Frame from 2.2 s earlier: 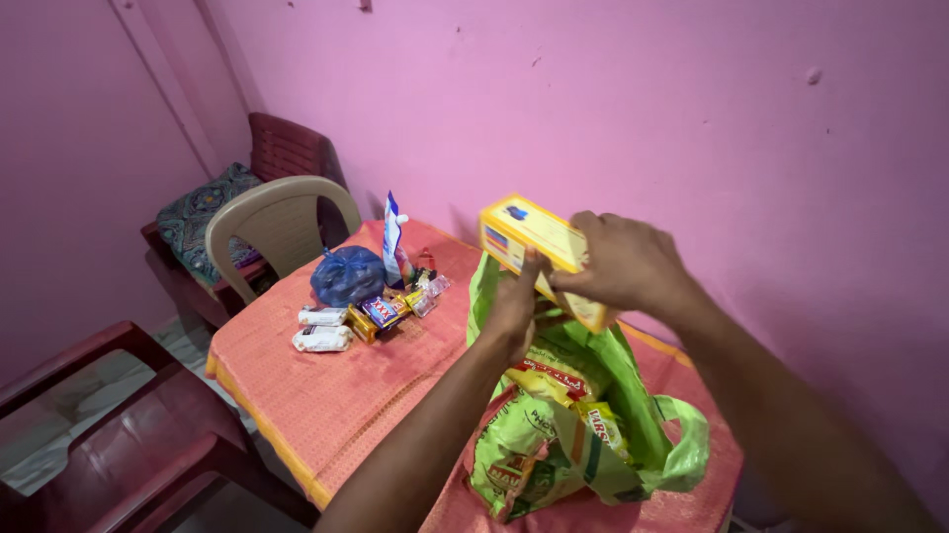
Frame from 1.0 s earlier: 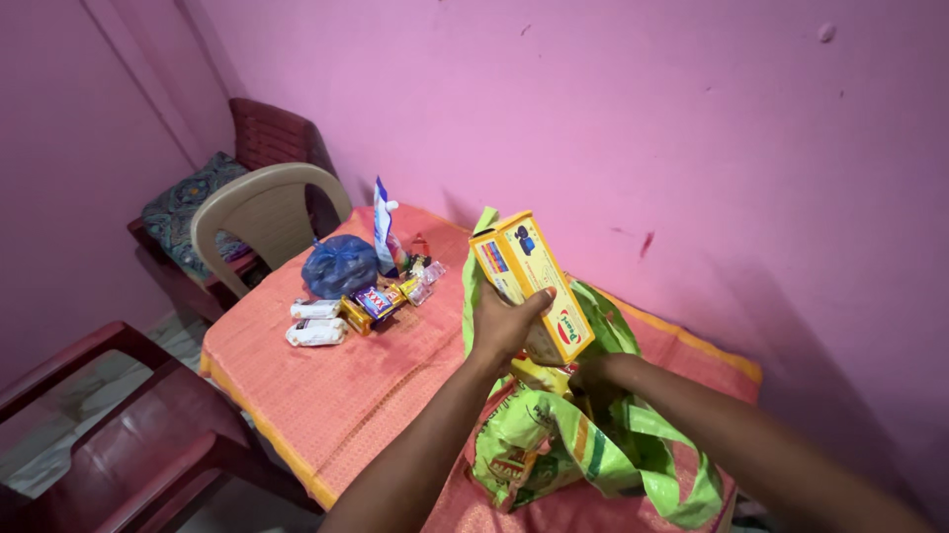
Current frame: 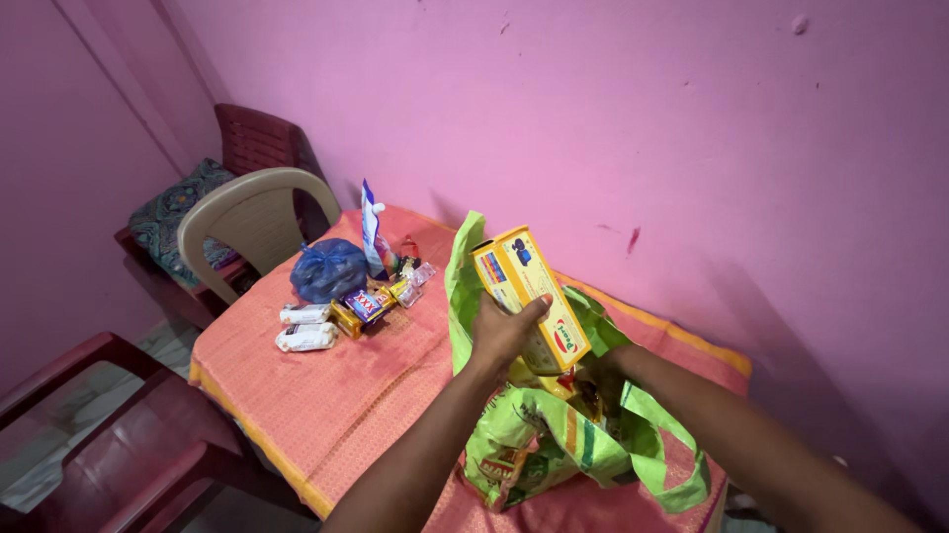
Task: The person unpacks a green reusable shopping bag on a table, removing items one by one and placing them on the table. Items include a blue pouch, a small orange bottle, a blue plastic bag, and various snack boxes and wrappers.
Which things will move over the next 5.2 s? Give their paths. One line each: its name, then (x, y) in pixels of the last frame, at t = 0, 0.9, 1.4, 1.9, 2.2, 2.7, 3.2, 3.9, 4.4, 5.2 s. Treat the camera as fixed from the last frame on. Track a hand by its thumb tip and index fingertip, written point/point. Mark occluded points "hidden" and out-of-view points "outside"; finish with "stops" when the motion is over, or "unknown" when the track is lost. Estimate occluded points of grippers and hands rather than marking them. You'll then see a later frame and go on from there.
yellow cardboard box: (531, 301) (531, 311) (523, 313) (512, 310) (487, 294) (372, 221) (238, 284) (276, 358) (299, 366) (283, 360)
gold Varsha packets: hidden hidden hidden hidden (595, 375) (501, 258) (338, 232) (392, 344) (399, 354) (401, 358)
left hand: (546, 301)/(515, 293) (545, 308)/(515, 299) (538, 310)/(512, 302) (529, 313)/(503, 293) (499, 299)/(476, 277) (352, 222)/(359, 215) (212, 270)/(225, 267) (272, 342)/(276, 350) (300, 354)/(297, 362) (281, 360)/(276, 359)
right hand: (557, 376)/(556, 374) (572, 406)/(563, 394) (587, 423)/(566, 402) (580, 414)/(542, 391) (586, 393)/(549, 362) (488, 260)/(489, 229) (336, 218)/(349, 199) (402, 334)/(417, 331) (404, 356)/(414, 341) (402, 358)/(420, 331)

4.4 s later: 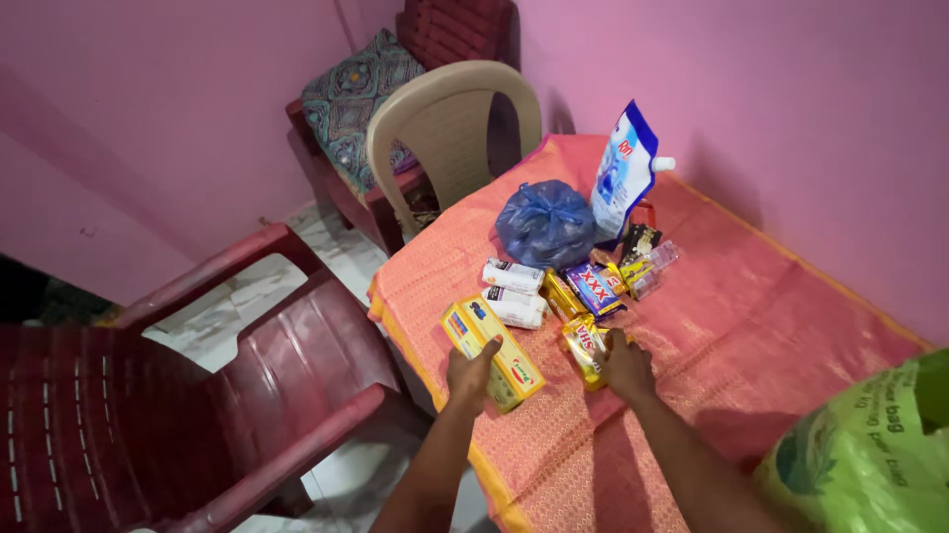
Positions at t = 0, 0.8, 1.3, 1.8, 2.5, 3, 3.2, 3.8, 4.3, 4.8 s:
yellow cardboard box: (492, 351) (465, 330) (464, 327) (459, 340) stops
gold Varsha packets: (589, 349) (586, 352) (581, 349) (579, 359) (646, 419) stops
large yellow flour pouch: outside outside outside outside outside outside outside outside outside (916, 528)
green reusable shopping bag: (867, 452) (867, 452) (867, 452) (867, 452) outside (883, 514) outside outside stops
left hand: (498, 339)/(485, 340) (464, 331)/(455, 324) (480, 372)/(465, 362) (553, 350)/(539, 329) outside (825, 520)/(828, 427) (814, 526)/(830, 417) outside/(808, 437) outside/(837, 427) outside/(854, 448)
right hand: (596, 355)/(610, 338) (589, 354)/(613, 323) (584, 352)/(608, 324) (607, 359)/(601, 351) outside (853, 513)/(826, 464) (820, 514)/(784, 454) (802, 499)/(799, 464) (871, 491)/(860, 482) (870, 502)/(878, 493)

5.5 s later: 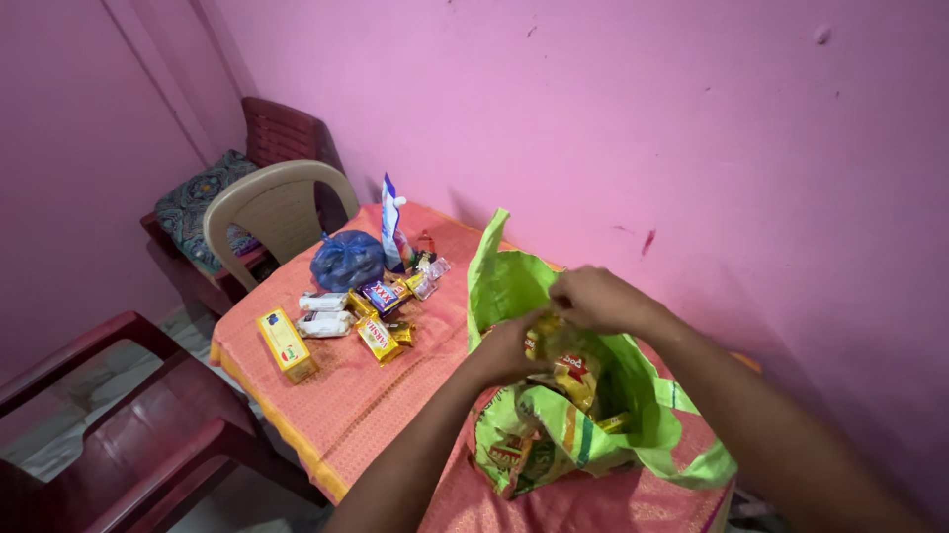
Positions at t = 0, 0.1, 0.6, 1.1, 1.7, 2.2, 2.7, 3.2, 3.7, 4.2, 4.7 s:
gold Varsha packet: (546, 335) (529, 313) (468, 301) (468, 314) (514, 297) (524, 317) (530, 324) (534, 333) (529, 336) (511, 323) (403, 298)
gold Varsha packet: hidden hidden hidden hidden hidden hidden hidden hidden hidden (565, 313) (461, 193)
small foil sachet: hidden hidden hidden hidden (507, 250) (518, 276) hidden hidden hidden hidden hidden
left hand: (551, 370)/(547, 308) (549, 324)/(542, 300) (478, 292)/(471, 287) (475, 297)/(464, 306) (516, 275)/(523, 267) (532, 298)/(530, 301) (541, 313)/(534, 317) (545, 319)/(537, 321) (536, 324)/(529, 323) (516, 306)/(517, 310) (382, 277)/(384, 275)
right hand: (566, 312)/(567, 309) (546, 296)/(544, 292) (509, 340)/(498, 335) (496, 349)/(492, 347) (530, 257)/(531, 245) (587, 400)/(590, 398) (546, 378)/(547, 374) (552, 385)/(551, 380) (605, 403)/(605, 390) (586, 319)/(598, 304) (482, 192)/(485, 207)

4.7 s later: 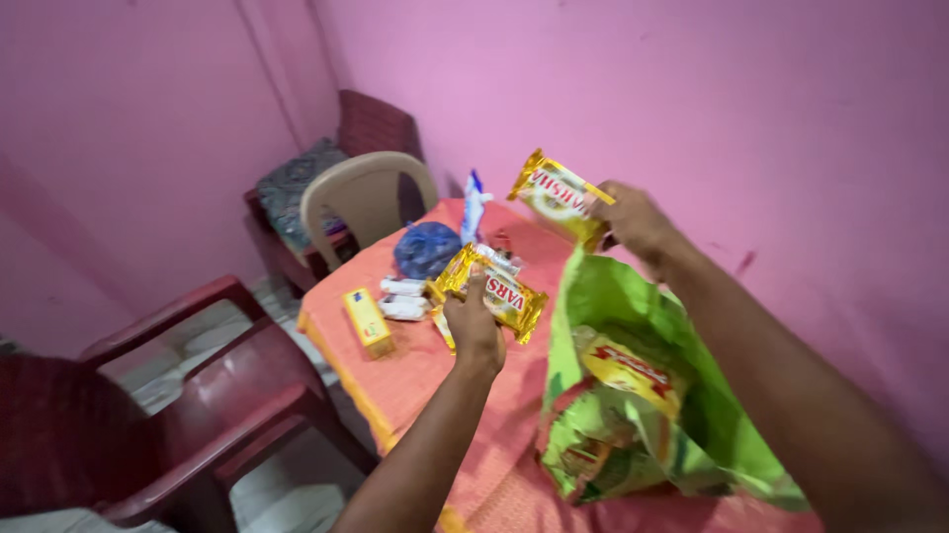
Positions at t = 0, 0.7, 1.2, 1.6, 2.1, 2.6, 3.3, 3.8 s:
gold Varsha packet: (489, 293) (404, 332) (458, 333) (466, 299) (451, 291) (437, 298) stops
gold Varsha packet: (562, 197) (410, 317) (466, 328) (474, 293) (441, 298) (422, 309) stops
small foil sachet: hidden hidden (429, 343) (440, 357) (436, 354) (432, 355) (516, 296) (494, 262)
left hand: (474, 270)/(475, 269) (374, 315)/(393, 305) (417, 342)/(428, 337) (424, 353)/(442, 352) (425, 352)/(436, 352) (425, 356)/(437, 361) (455, 378)/(453, 367) (454, 381)/(452, 369)
right hand: (587, 198)/(586, 213) (418, 327)/(415, 307) (473, 338)/(479, 323) (477, 306)/(493, 294) (455, 308)/(477, 297) (429, 363)/(434, 345) (523, 309)/(527, 307) (502, 321)/(505, 322)

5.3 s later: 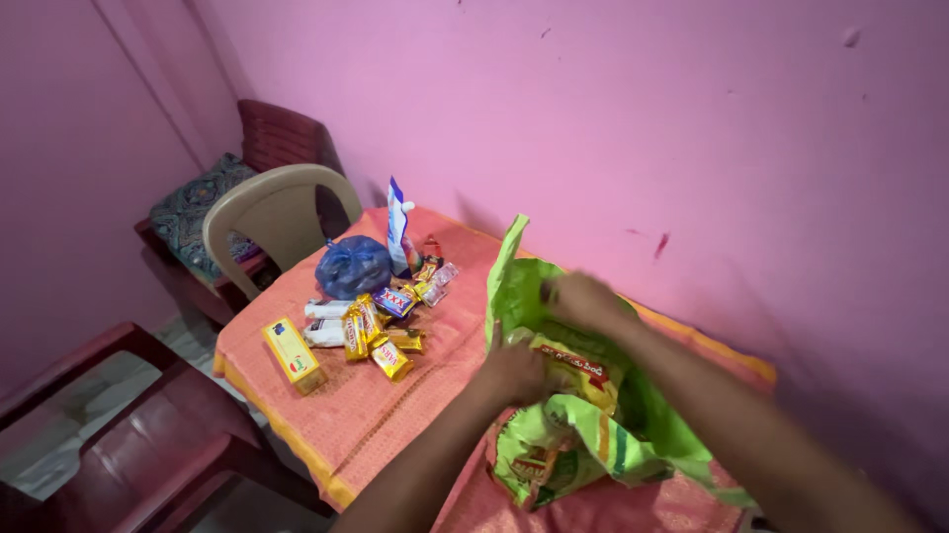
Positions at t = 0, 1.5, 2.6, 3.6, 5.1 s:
large yellow flour pouch: (575, 373) (600, 365) (446, 157) (304, 289) (468, 312)
green reusable shopping bag: (586, 400) (587, 392) (600, 353) stops
left hand: (561, 373)/(547, 368) (538, 397)/(526, 398) (295, 158)/(434, 169) (282, 311)/(299, 298) (410, 423)/(396, 385)
right hand: (548, 307)/(542, 298) (578, 352)/(571, 340) (434, 134)/(353, 119) (329, 270)/(323, 269) (467, 341)/(496, 332)

